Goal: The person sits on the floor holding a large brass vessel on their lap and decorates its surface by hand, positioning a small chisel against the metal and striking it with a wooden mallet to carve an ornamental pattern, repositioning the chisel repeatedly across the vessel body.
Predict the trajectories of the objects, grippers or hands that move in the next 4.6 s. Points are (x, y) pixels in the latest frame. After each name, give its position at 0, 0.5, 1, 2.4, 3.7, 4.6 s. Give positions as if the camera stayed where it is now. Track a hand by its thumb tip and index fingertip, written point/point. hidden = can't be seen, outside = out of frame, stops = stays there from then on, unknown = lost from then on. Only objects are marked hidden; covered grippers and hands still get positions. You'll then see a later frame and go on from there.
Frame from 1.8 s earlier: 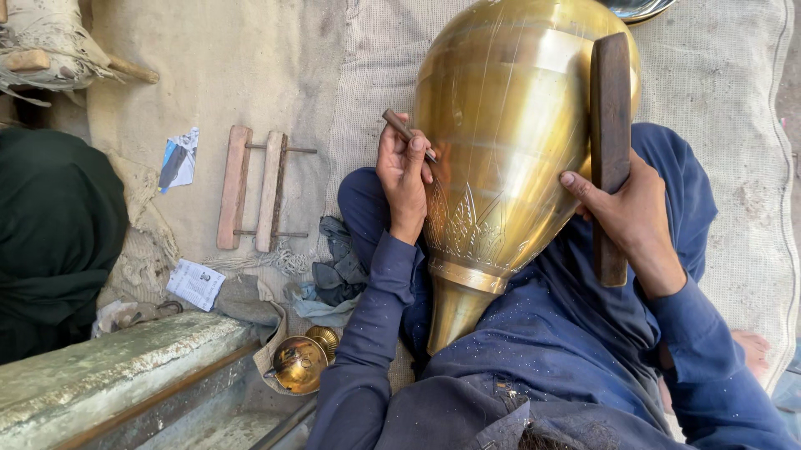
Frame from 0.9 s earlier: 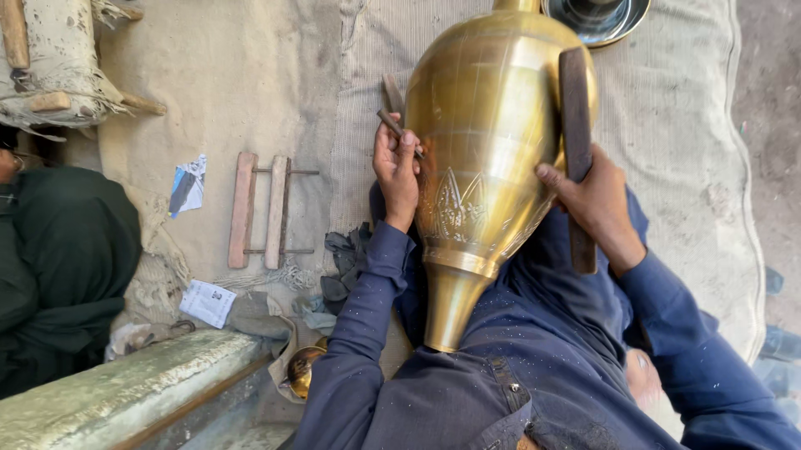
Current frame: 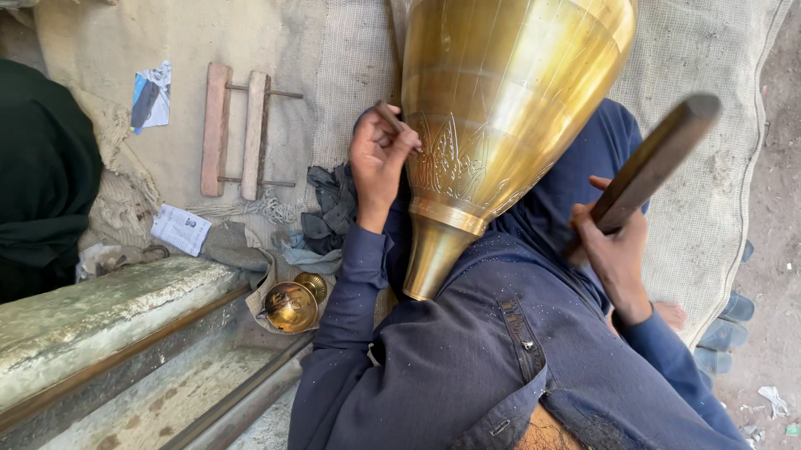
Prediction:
small metal chisel: (397, 124) (475, 145) (475, 149) (463, 154) (481, 149) (481, 164)
dark wooden mallet stick: (643, 175) (601, 187) (620, 117) (583, 152) (589, 163) (598, 180)
left hand: (416, 125)/(400, 100) (478, 169)/(485, 124) (479, 171)/(480, 124) (472, 171)/(465, 132) (479, 170)/(488, 128) (477, 184)/(493, 146)
right hand: (577, 208)/(595, 180) (603, 211)/(620, 144) (603, 179)/(641, 91) (589, 211)/(619, 122) (605, 216)/(613, 136) (593, 228)/(623, 159)

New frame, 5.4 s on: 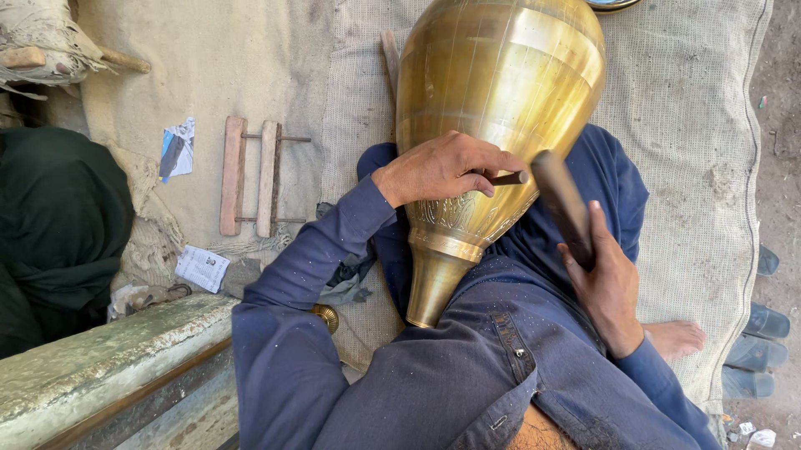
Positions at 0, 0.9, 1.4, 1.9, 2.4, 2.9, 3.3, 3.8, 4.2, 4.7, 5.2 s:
small metal chisel: (504, 180) (502, 172) (491, 163) (478, 164) (434, 163) (441, 161) (453, 156) (470, 160) (471, 164) (479, 153) (496, 171)
dark wooden mallet stick: (569, 215) (584, 200) (598, 172) (604, 150) (598, 153) (576, 126) (586, 136) (596, 153) (600, 163) (586, 179) (656, 184)
left hand: (493, 193)/(530, 165) (494, 189)/(523, 152) (489, 183)/(500, 141) (480, 184)/(480, 146) (453, 169)/(427, 143) (458, 160)/(431, 139) (466, 160)/(447, 131) (480, 175)/(467, 139) (478, 177)/(471, 140) (481, 175)/(487, 131) (488, 185)/(512, 155)
right hand: (562, 250)/(598, 202) (581, 248)/(612, 199) (584, 223)/(622, 159) (600, 207)/(637, 128) (585, 170)/(572, 123) (563, 126)/(490, 94) (562, 155)/(522, 108) (584, 182)/(563, 125) (597, 199)/(576, 135) (583, 206)/(603, 138) (603, 212)/(643, 185)

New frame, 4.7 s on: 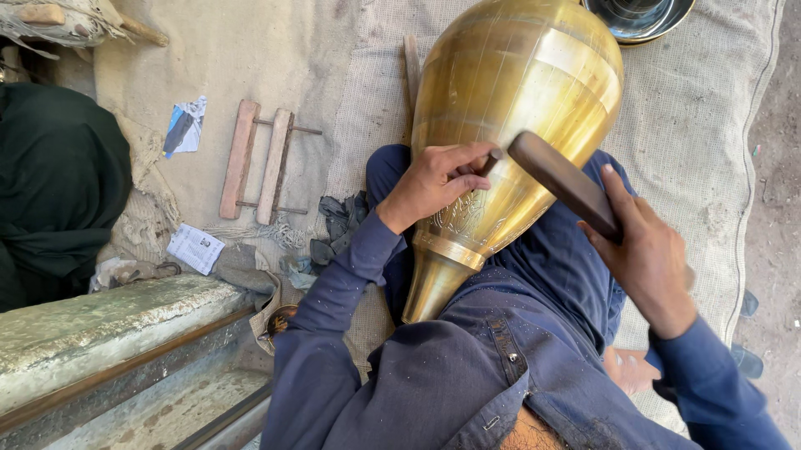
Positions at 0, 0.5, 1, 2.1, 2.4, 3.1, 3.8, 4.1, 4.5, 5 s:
small metal chisel: (488, 165) (503, 184) (492, 166) (449, 172) (463, 172) (498, 169) (513, 172) (515, 173) (510, 166) (504, 160)
dark wooden mallet stick: (588, 202) (655, 214) (594, 185) (576, 154) (597, 166) (609, 208) (574, 226) (586, 212) (639, 183) (605, 199)
left hand: (487, 187)/(499, 144) (493, 197)/(521, 170) (490, 186)/(496, 148) (472, 177)/(445, 159) (480, 179)/(463, 159) (498, 191)/(501, 151) (503, 190)/(530, 153) (503, 190)/(533, 159) (503, 186)/(523, 146) (502, 180)/(510, 141)
right hand: (582, 228)/(609, 165) (602, 236)/(643, 214) (594, 228)/(609, 166) (556, 185)/(531, 114) (599, 177)/(551, 130) (607, 256)/(626, 179) (569, 265)/(607, 217) (576, 254)/(609, 210) (601, 227)/(648, 179) (604, 234)/(612, 172)

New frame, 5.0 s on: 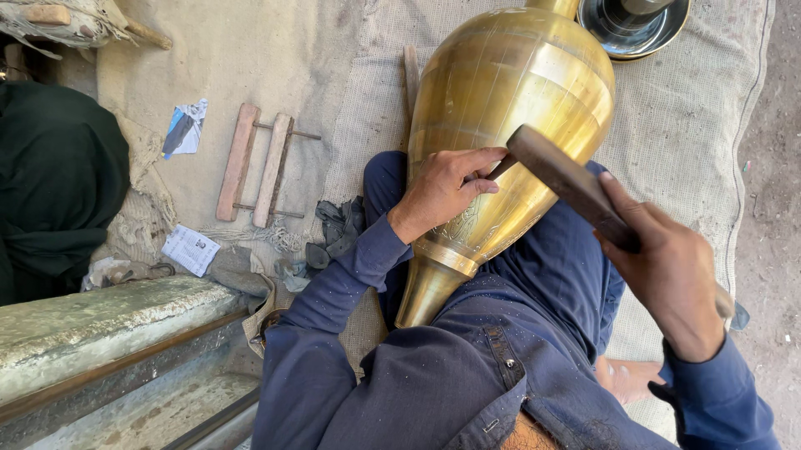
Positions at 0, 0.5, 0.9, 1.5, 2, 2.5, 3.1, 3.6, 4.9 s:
small metal chisel: (499, 169) (491, 170) (487, 175) (452, 161) (469, 157) (476, 160) (482, 165) (481, 166) (500, 170)
dark wooden mallet stick: (598, 209) (604, 205) (616, 212) (555, 124) (594, 163) (608, 170) (611, 196) (613, 210) (597, 206)
left hand: (497, 188)/(505, 150) (493, 190)/(495, 149) (488, 195)/(489, 159) (468, 170)/(449, 143) (480, 172)/(466, 142) (484, 179)/(476, 141) (488, 184)/(486, 146) (486, 188)/(483, 150) (493, 188)/(508, 152)
right hand: (597, 244)/(605, 183) (590, 235)/(602, 174) (604, 243)/(602, 180) (572, 171)/(569, 91) (581, 188)/(561, 126) (601, 205)/(590, 143) (603, 235)/(599, 169) (601, 246)/(607, 181) (587, 236)/(608, 181)

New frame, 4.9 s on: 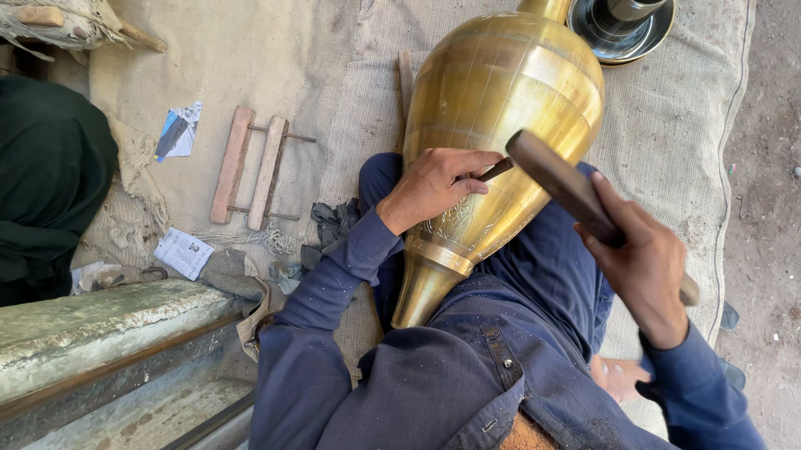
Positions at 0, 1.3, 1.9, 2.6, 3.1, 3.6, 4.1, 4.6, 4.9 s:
small metal chisel: (494, 171) (454, 166) (490, 168) (506, 174) (505, 173) (487, 159) (456, 155) (458, 154) (468, 156)
dark wooden mallet stick: (589, 206) (585, 166) (594, 184) (566, 221) (585, 201) (591, 150) (606, 158) (563, 125) (594, 160)
left hand: (487, 189)/(502, 153) (472, 174)/(456, 156) (490, 189)/(492, 150) (495, 189)/(523, 159) (496, 189)/(523, 157) (488, 181)/(491, 141) (472, 168)/(456, 139) (476, 167)/(457, 137) (480, 172)/(464, 140)
right hand: (580, 236)/(599, 182) (556, 184)/(529, 127) (590, 236)/(618, 163) (559, 257)/(590, 210) (571, 241)/(607, 195) (589, 197)/(618, 129) (584, 172)/(573, 109) (547, 156)/(530, 84) (574, 190)/(549, 120)

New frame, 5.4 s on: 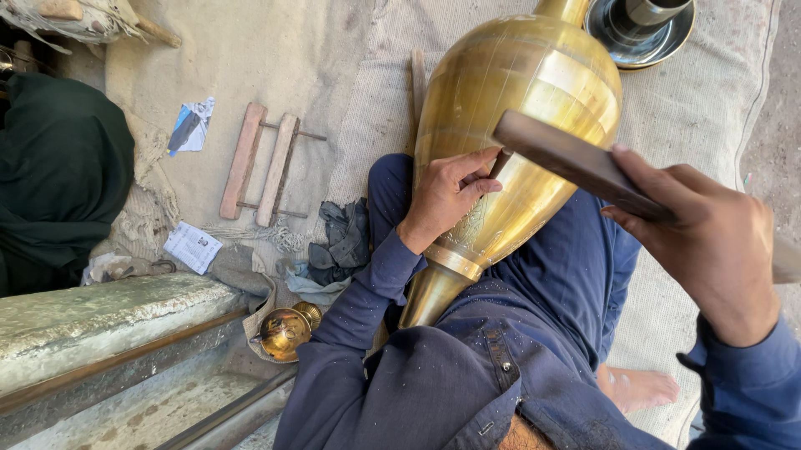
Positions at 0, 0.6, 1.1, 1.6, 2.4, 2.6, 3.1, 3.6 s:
small metal chisel: (498, 165) (383, 162) (388, 159) (393, 165) (374, 175) (384, 157) (459, 165) (511, 163)
dark wooden mallet stick: (626, 188) (651, 233) hidden hidden (632, 262) (638, 258) (653, 236) (583, 218)
left hand: (500, 187)/(501, 148) (396, 141)/(386, 126) (397, 139)/(406, 148) (404, 150)/(400, 145) (393, 167)/(387, 159) (402, 159)/(393, 145) (469, 182)/(465, 154) (505, 181)/(533, 144)
right hand: (608, 215)/(615, 147) (631, 235)/(660, 234) (651, 144)/(661, 131) (644, 17)/(558, 25) (605, 283)/(650, 268) (616, 268)/(651, 275) (617, 262)/(644, 250) (573, 258)/(610, 211)

